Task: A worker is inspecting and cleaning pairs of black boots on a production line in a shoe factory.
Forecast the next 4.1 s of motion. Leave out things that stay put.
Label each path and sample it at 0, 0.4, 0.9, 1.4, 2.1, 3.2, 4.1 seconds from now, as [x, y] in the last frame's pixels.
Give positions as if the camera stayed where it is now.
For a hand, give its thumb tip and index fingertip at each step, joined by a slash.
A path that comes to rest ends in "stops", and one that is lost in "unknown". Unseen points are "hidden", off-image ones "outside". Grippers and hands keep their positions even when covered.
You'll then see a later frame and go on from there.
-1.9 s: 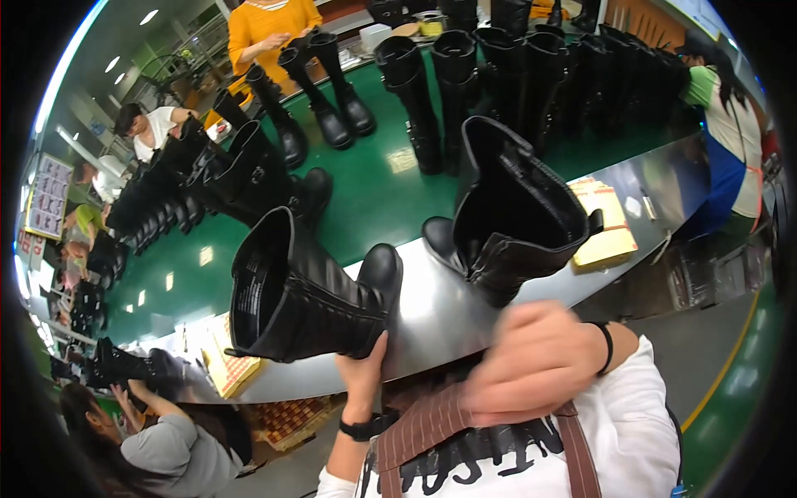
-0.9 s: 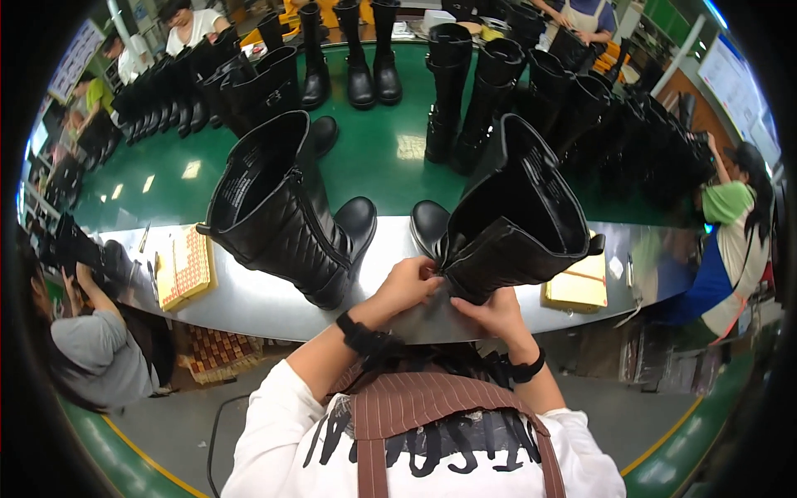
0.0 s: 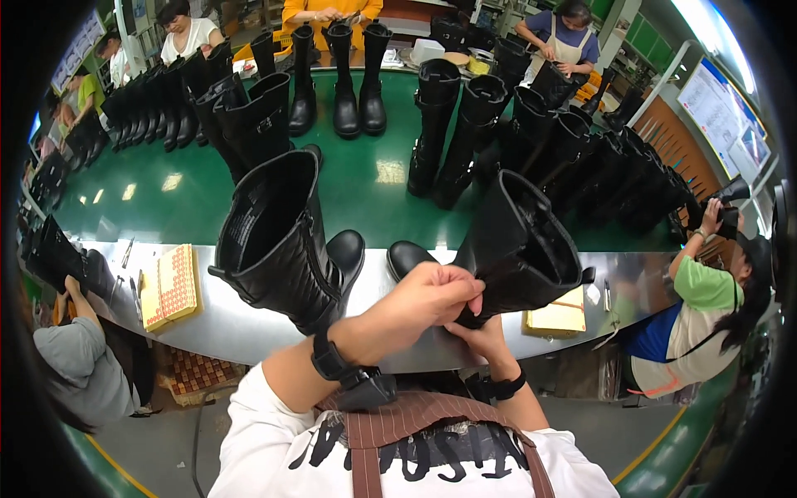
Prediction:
black quilted tall boot: [289, 249] [289, 249] [289, 249] [289, 249] [290, 254] [328, 265] [425, 205]
black quilted tall boot: [504, 255] [505, 253] [513, 252] [500, 266] [494, 276] [511, 273] [539, 227]
left hand: [478, 281]/[473, 310] [498, 288]/[497, 315] [502, 289]/[498, 317] [497, 291]/[502, 316] [349, 303]/[348, 280] [373, 309]/[389, 288] [360, 269]/[405, 263]
right hand: [442, 328]/[458, 292] [539, 289]/[557, 246] [522, 321]/[576, 233] [457, 331]/[465, 293] [453, 320]/[448, 297] [476, 314]/[447, 296] [485, 283]/[454, 272]

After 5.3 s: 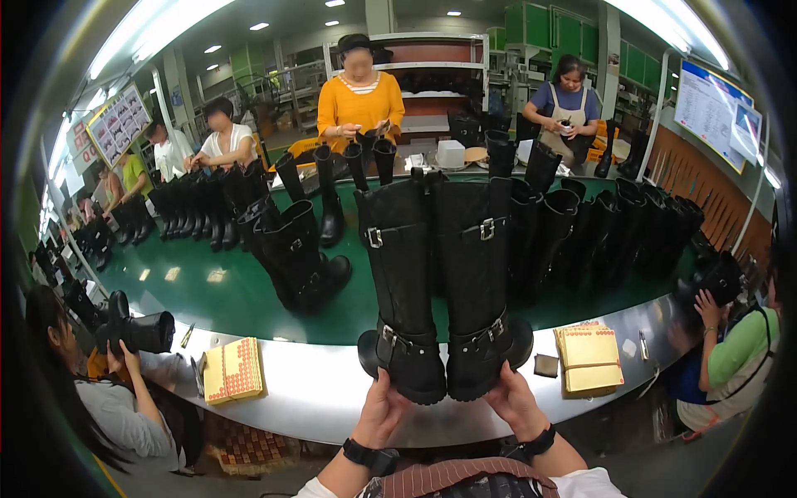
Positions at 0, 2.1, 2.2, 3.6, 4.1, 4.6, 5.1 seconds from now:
black quilted tall boot: [402, 293] [407, 186] [408, 186] [409, 162] stops
black quilted tall boot: [479, 289] [427, 164] [428, 164] [433, 158] stops
black quilted tall boot: hidden hidden hidden [497, 164] [475, 88] [489, 295] [425, 339]
black quilted tall boot: hidden hidden hidden [518, 165] [511, 109] [546, 314] [523, 336]
left hand: [378, 366]/[401, 353] [350, 363]/[366, 361] [350, 364]/[366, 362] [353, 356]/[367, 355] [354, 347]/[368, 346] [374, 358]/[372, 330] [475, 415]/[433, 362]
right hand: [505, 361]/[484, 353] [435, 161]/[443, 148] [432, 159]/[441, 147] [518, 129]/[529, 127] outside [541, 134]/[535, 130] [524, 425]/[573, 343]

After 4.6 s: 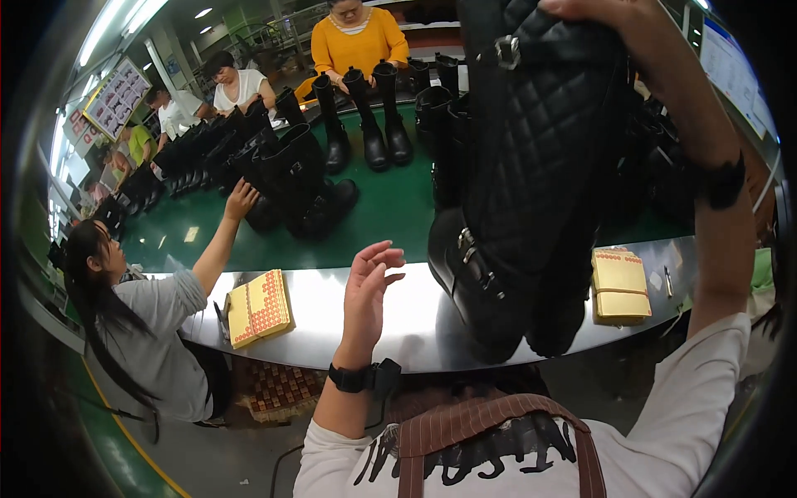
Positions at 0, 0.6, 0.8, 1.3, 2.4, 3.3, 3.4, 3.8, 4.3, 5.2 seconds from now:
black quilted tall boot: [511, 187] [442, 254] [430, 246] [374, 250] [389, 273] [383, 282] [386, 285] [350, 301] [358, 238] [426, 247]
black quilted tall boot: [575, 212] [547, 252] [540, 253] [569, 241] [542, 270] [538, 273] [539, 273] [587, 275] [592, 243] [524, 246]
left hand: [387, 274]/[386, 245] [496, 340]/[452, 278] [452, 331]/[447, 301] [443, 337]/[428, 313] [432, 317]/[446, 300] [431, 334]/[449, 312] [428, 341]/[447, 316] [392, 370]/[398, 337] [459, 332]/[441, 305] [416, 308]/[420, 306]
right hand: [552, 11]/[547, 15] [549, 352]/[600, 262] [513, 344]/[524, 299] [519, 329]/[532, 294] [537, 312]/[508, 306] [530, 327]/[508, 309] [533, 331]/[515, 309] [605, 338]/[583, 294] [510, 334]/[516, 302] [507, 302]/[505, 287]

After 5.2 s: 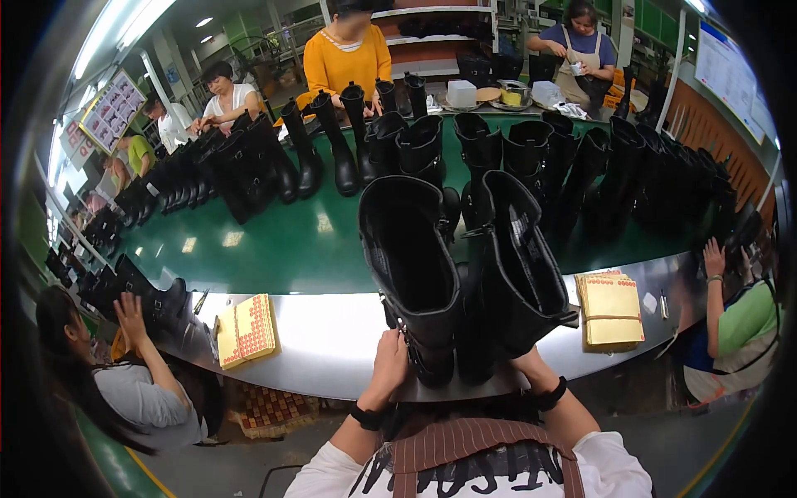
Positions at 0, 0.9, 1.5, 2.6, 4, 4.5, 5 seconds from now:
black quilted tall boot: [413, 274] [422, 278] [448, 287] [562, 377] [399, 208] stops
black quilted tall boot: [513, 274] [510, 276] [535, 288] [588, 330] [502, 200] stops
left hand: [403, 336]/[407, 333] [386, 322]/[368, 287] [412, 339]/[410, 329] [454, 352]/[470, 331] [367, 309]/[396, 290] [373, 310]/[397, 292] [378, 313]/[399, 293]
right hand: [495, 331]/[493, 315] [505, 327]/[500, 326] [495, 328]/[491, 320] [516, 316]/[495, 315] [556, 286]/[520, 282] stops

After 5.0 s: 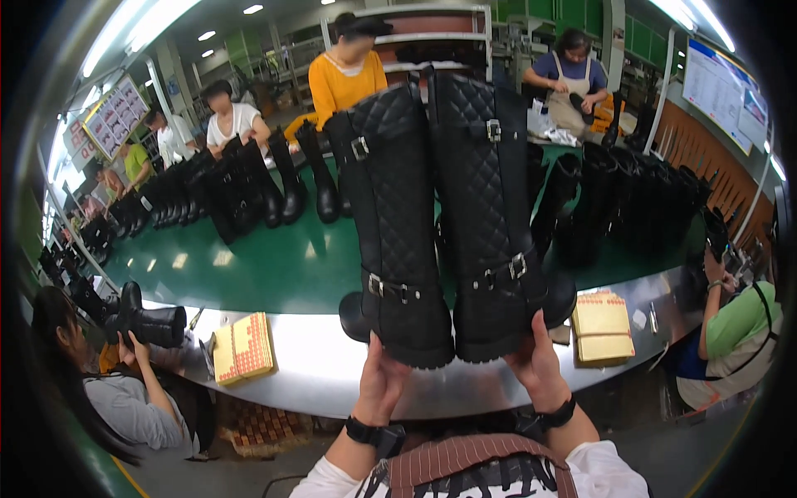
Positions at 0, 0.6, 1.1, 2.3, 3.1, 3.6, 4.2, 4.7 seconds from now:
black quilted tall boot: [396, 230] [388, 228] [375, 241] [361, 265] [356, 269] [348, 270] [370, 275] [374, 273]
black quilted tall boot: [492, 222] [494, 223] [471, 240] [428, 269] [418, 267] [411, 266] [430, 269] [432, 267]
small brown rubber cleaning block: [560, 334] [560, 334] [560, 334] [555, 335] [477, 342] [490, 327] [444, 354] [535, 351]
left hand: [371, 333]/[391, 314] [366, 337]/[386, 315] [359, 343]/[388, 324] [358, 344]/[399, 334] [356, 347]/[395, 336] [352, 347]/[389, 336] [357, 344]/[398, 333] [357, 358]/[395, 344]
right hand: [540, 310]/[510, 304] [535, 314]/[510, 305] [524, 315]/[490, 316] [551, 339]/[558, 326] [453, 355]/[464, 353] [463, 337]/[470, 334] [444, 361]/[468, 351] [534, 342]/[549, 318]

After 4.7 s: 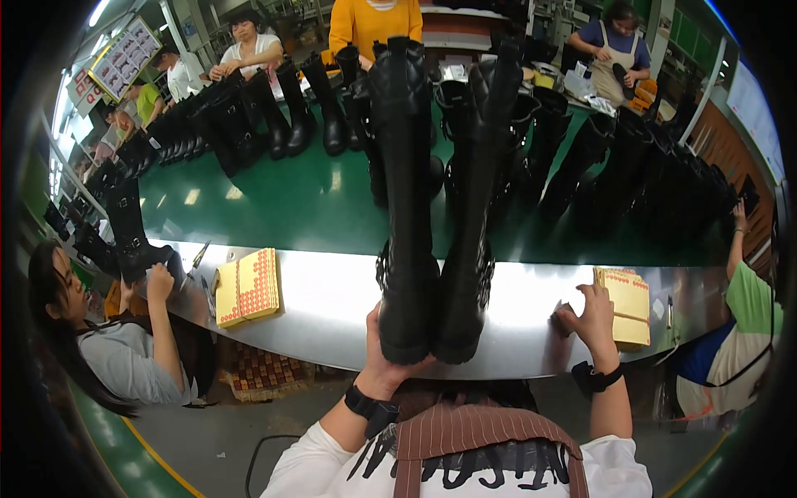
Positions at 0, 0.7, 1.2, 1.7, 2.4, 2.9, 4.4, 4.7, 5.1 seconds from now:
black quilted tall boot: [406, 212] [482, 323] [473, 213] outside [449, 63] [508, 108] stops
black quilted tall boot: [473, 212] [528, 371] [532, 251] outside [474, 63] [533, 109] stops
black quilted tall boot: [451, 148] [451, 148] [451, 148] [451, 148] [451, 148] [451, 148] [451, 148] [451, 148] [396, 327]
left hand: [379, 305]/[421, 293] [395, 325]/[417, 327] [379, 279]/[422, 278] [374, 266]/[394, 263] [375, 277]/[394, 275] [380, 268]/[397, 269] [400, 284]/[294, 242] [426, 301]/[418, 261] [412, 427]/[448, 398]
right hand: [560, 309]/[579, 287] [591, 280]/[542, 224] [630, 149]/[626, 112] outside [473, 47]/[476, 35] [460, 107]/[463, 81] [580, 318]/[578, 302] [573, 344]/[573, 335] [470, 298]/[478, 248]

